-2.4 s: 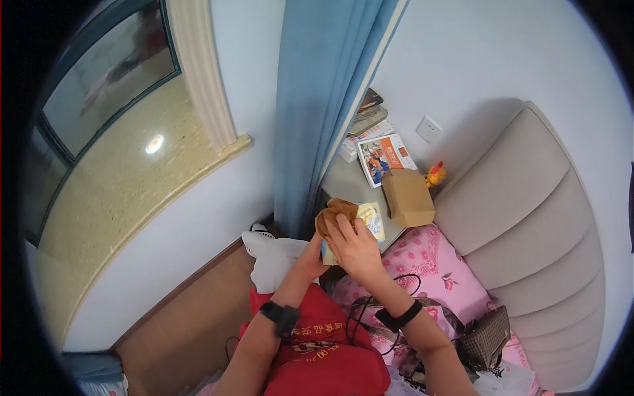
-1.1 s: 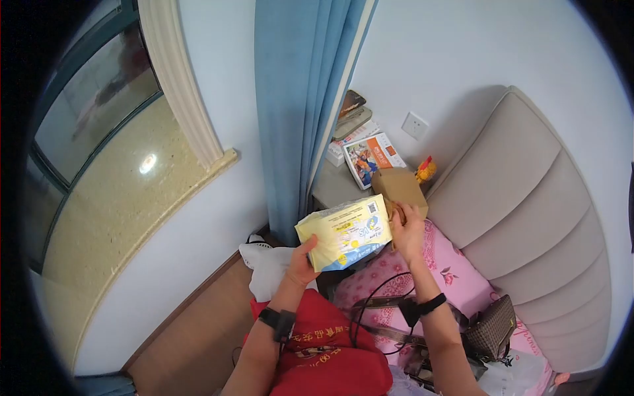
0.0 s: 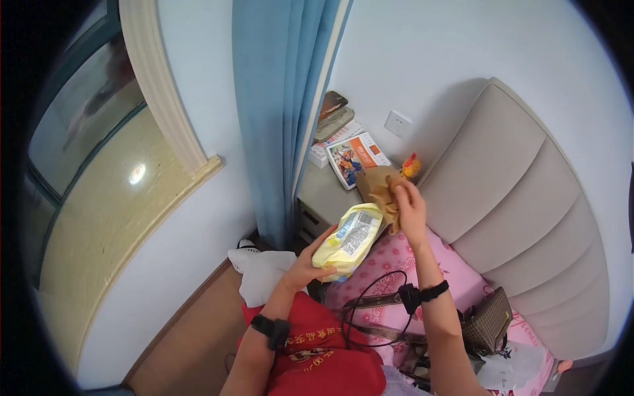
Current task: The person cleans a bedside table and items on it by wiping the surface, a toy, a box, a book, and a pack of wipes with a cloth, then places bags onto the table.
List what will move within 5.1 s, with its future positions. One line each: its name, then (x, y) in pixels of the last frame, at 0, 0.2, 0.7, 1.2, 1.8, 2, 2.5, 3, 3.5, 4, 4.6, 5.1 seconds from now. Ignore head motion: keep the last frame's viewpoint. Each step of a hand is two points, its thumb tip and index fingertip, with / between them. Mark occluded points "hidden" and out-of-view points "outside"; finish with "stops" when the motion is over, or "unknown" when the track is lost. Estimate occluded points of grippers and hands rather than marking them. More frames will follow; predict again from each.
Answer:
yellow pack of wipes: (349, 241) (336, 243) (356, 237) (344, 260) (325, 224) (334, 234) (343, 260) (334, 245) (325, 231) (330, 251) stops
brown cloth: (386, 201) (357, 216) (310, 261) (362, 224) (385, 241) (378, 210) (362, 209) (365, 196) (321, 261) (357, 207) (365, 226) (365, 240)
left hand: (336, 273)/(333, 226) (333, 271)/(326, 222) (329, 278)/(327, 249) (329, 273)/(336, 237) (295, 244)/(307, 224) (301, 236)/(314, 228) (315, 232)/(345, 246) (311, 231)/(335, 234) (302, 233)/(327, 234) (311, 239)/(329, 239) (307, 234)/(322, 235) (305, 234)/(317, 233)
right hand: (396, 192)/(394, 186) (361, 216)/(361, 207) (315, 264)/(309, 246) (362, 225)/(358, 216) (387, 225)/(385, 221) (387, 209)/(383, 207) (374, 195)/(371, 196) (371, 191)/(371, 182) (318, 282)/(316, 263) (358, 210)/(359, 196) (360, 227)/(357, 215) (364, 226)/(357, 215)

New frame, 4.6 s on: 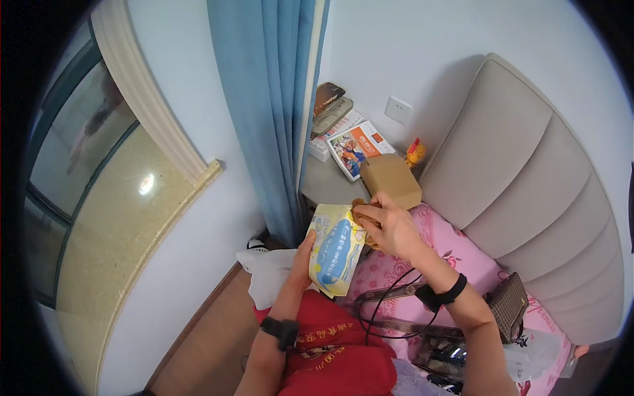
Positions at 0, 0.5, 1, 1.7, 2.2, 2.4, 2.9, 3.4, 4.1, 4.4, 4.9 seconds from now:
yellow pack of wipes: (336, 248) (332, 245) (339, 246) (313, 239) (312, 235) (314, 220) (316, 231) (307, 230) (314, 232) (311, 230) (327, 219)
brown cloth: (368, 220) (368, 235) (379, 230) (368, 256) (344, 209) (305, 229) (333, 243) (335, 237) (346, 246) (364, 231) (361, 255)
left hand: (311, 232)/(327, 231) (308, 232)/(321, 230) (318, 237)/(327, 232) (289, 231)/(304, 221) (289, 226)/(306, 219) (294, 227)/(313, 220) (294, 227)/(299, 222) (285, 228)/(287, 222) (294, 226)/(293, 217) (287, 226)/(292, 218) (294, 225)/(297, 213)
right hand: (362, 222)/(358, 209) (365, 221)/(358, 209) (372, 217)/(380, 214) (361, 240)/(368, 244) (346, 196)/(350, 183) (304, 232)/(305, 222) (327, 248)/(336, 237) (328, 242)/(339, 230) (342, 259)/(349, 243) (361, 236)/(368, 221) (348, 240)/(348, 211)

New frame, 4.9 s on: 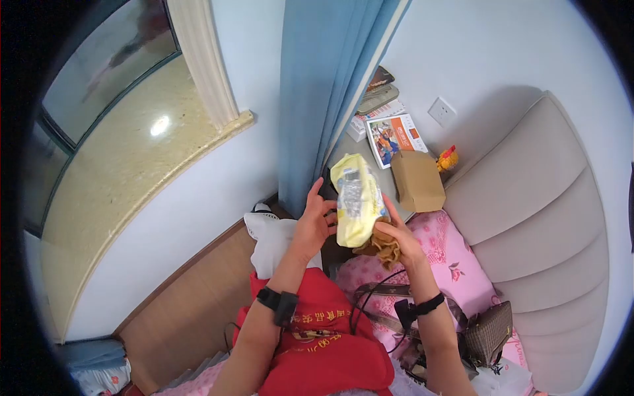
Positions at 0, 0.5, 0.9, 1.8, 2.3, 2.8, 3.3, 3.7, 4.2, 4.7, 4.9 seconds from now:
yellow pack of wipes: (358, 200) (360, 220) (357, 236) (351, 233) (357, 231) (360, 232) (345, 220) (333, 204) (360, 203) (449, 190) (451, 192)
brown cloth: (382, 246) (398, 246) (403, 227) (385, 235) (395, 240) (397, 222) (400, 236) (380, 264) (362, 271) (423, 250) (424, 250)
left hand: (324, 198)/(326, 186) (332, 213)/(337, 193) (337, 219)/(349, 208) (345, 218)/(349, 207) (358, 232)/(352, 202) (359, 234)/(356, 212) (326, 208)/(335, 202) (303, 195)/(325, 191) (339, 194)/(352, 199) (373, 143)/(363, 147) (379, 145)/(374, 147)
right hand: (375, 227)/(379, 198) (389, 219)/(388, 212) (403, 206)/(403, 203) (384, 219)/(391, 204) (389, 231)/(397, 221) (390, 215)/(402, 207) (398, 220)/(400, 215) (376, 238)/(370, 238) (366, 237)/(368, 224) (450, 219)/(438, 214) (453, 221)/(443, 216)

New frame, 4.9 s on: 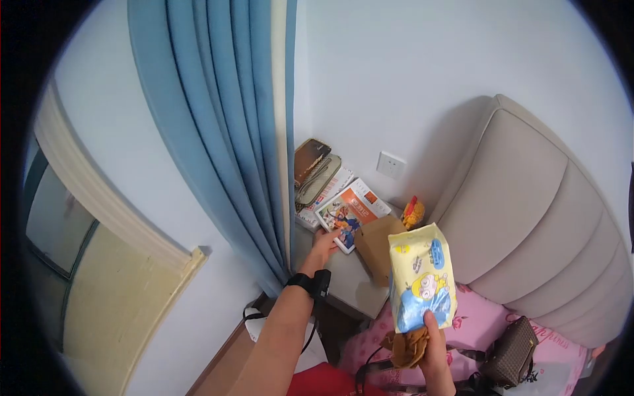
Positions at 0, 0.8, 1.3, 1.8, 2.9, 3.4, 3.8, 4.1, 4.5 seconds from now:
yellow pack of wipes: (422, 277) (414, 274) (413, 274) (416, 252) (358, 214) (326, 136) (320, 145) stops
brown cloth: (407, 347) (407, 344) (404, 343) (405, 317) (361, 267) (323, 198) (326, 204) (382, 248) (419, 307)
orange and white book: (353, 213) (320, 168) (335, 194) (340, 253) (327, 261) (335, 255) (338, 254) (338, 250) (339, 241)
brown cardboard box: (377, 247) (377, 247) (377, 247) (377, 247) (377, 247) (377, 247) (377, 247) (377, 247) (391, 252)
left hand: (338, 229)/(334, 230) (302, 184)/(304, 183) (316, 220)/(313, 212) (329, 277)/(327, 269) (335, 276)/(338, 272) (333, 276)/(337, 274) (330, 275)/(334, 272) (331, 274)/(329, 268) (320, 272)/(327, 269)
right hand: (430, 311)/(421, 302) (423, 310)/(416, 300) (420, 310)/(413, 300) (424, 283)/(422, 271) (367, 230)/(355, 236) (310, 174)/(331, 139) (313, 185)/(320, 155) (376, 214)/(382, 203) (420, 278)/(412, 289)

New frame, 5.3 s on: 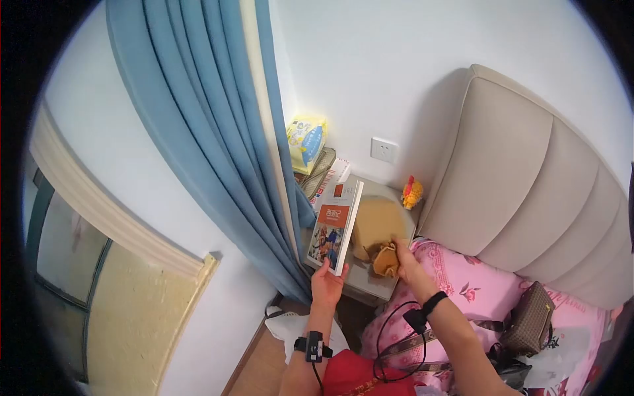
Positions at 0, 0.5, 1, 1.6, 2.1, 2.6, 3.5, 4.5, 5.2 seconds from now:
brown cloth: (384, 259) (361, 230) (358, 244) (391, 252) (373, 225) (394, 225) (378, 295) (343, 201) (401, 234)
orange and white book: (335, 225) (331, 226) (332, 227) (339, 234) (327, 254) (328, 253) (330, 228) (327, 229) (327, 238)
brown cardboard box: (379, 226) (368, 202) (366, 194) (363, 191) (356, 191) (371, 189) (326, 259) (302, 257) (300, 260)
left hand: (325, 258)/(329, 253) (320, 259)/(324, 254) (319, 259)/(324, 254) (328, 261)/(321, 250) (318, 276)/(310, 268) (328, 274)/(320, 266) (309, 271)/(307, 268) (283, 276)/(288, 270) (281, 279)/(286, 272)
right hand: (392, 235)/(382, 241) (374, 210)/(357, 211) (357, 220)/(347, 226) (387, 228)/(381, 236) (367, 205)/(363, 214) (394, 204)/(389, 209) (356, 277)/(359, 279) (342, 210)/(337, 197) (402, 238)/(402, 224)

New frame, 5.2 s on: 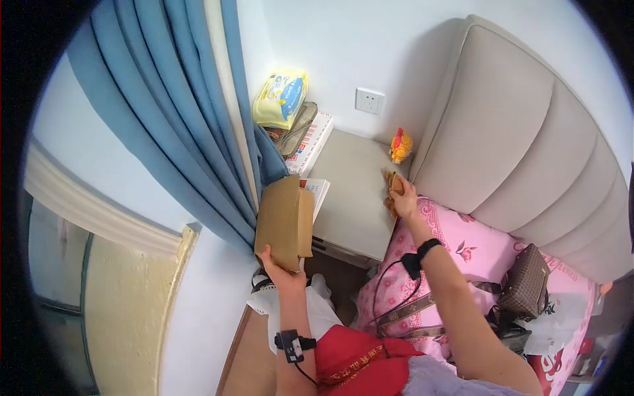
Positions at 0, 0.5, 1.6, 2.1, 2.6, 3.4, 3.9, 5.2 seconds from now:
brown cloth: (392, 190) (350, 246) (382, 220) (402, 258) (398, 257) (398, 257) (396, 259) (377, 254)
orange and white book: (314, 196) (328, 196) (365, 191) (382, 185) (372, 150) (379, 137) (322, 165) (360, 179)
brown cardboard box: (285, 223) (293, 222) (329, 213) (343, 204) (344, 163) (352, 147) (355, 145) (360, 155)
left hand: (266, 246)/(271, 238) (273, 244)/(278, 236) (303, 234)/(309, 224) (321, 220)/(326, 212) (333, 172)/(333, 172) (362, 164)/(334, 152) (373, 177)/(355, 147) (353, 254)/(360, 252)
right hand: (393, 195)/(393, 179) (367, 247)/(353, 236) (395, 229)/(385, 217) (407, 257)/(400, 246) (403, 257)/(398, 247) (404, 256)/(398, 247) (402, 257)/(398, 250) (375, 252)/(371, 241)

